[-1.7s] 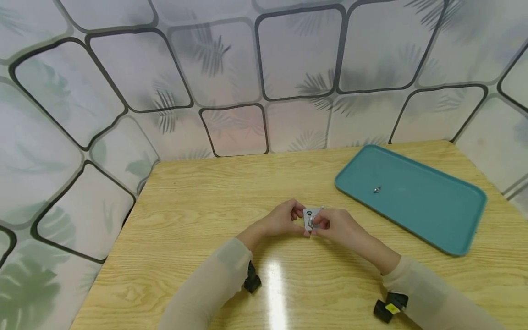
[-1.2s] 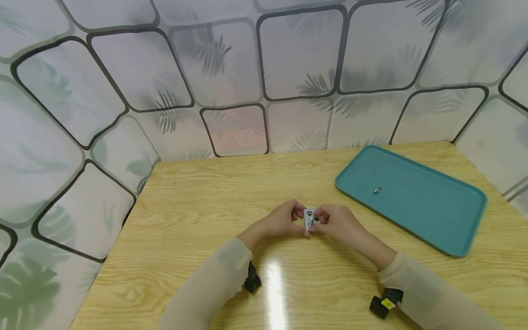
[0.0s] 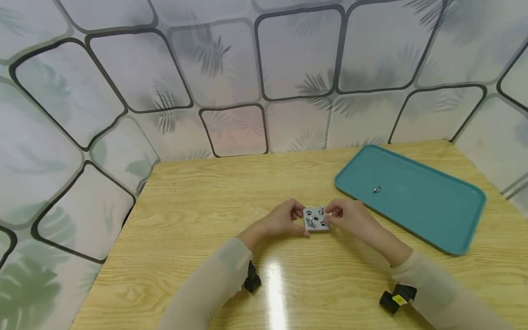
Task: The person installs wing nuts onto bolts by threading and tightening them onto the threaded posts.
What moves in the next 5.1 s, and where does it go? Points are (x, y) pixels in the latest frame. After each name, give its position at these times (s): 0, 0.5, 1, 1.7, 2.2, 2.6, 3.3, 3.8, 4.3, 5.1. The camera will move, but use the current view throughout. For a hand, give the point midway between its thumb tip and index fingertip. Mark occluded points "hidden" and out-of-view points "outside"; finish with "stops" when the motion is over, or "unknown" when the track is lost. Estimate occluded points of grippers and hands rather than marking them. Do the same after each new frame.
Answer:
silver metal wing nut: (377, 190) (377, 190) (377, 190) (377, 190) (377, 189) (376, 190) (370, 187) (356, 190) (336, 199) (322, 206)
right hand: (326, 216) (337, 206) (349, 198) (380, 184) (380, 188) (377, 190) (374, 189) (360, 192) (338, 199) (324, 204)

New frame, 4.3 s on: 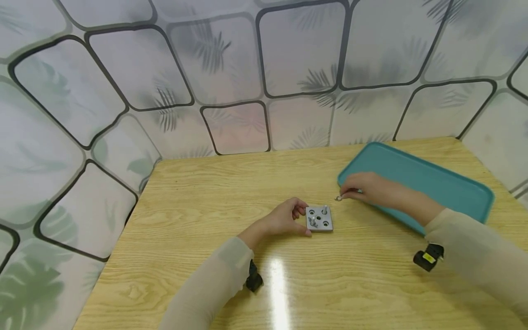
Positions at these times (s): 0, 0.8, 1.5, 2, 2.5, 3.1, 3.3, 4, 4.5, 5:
silver metal wing nut: (339, 198) (325, 205) stops
right hand: (342, 198) (327, 203) (327, 206) (330, 208) (329, 206) (328, 209) (329, 206) (331, 203) (326, 204) (326, 203)

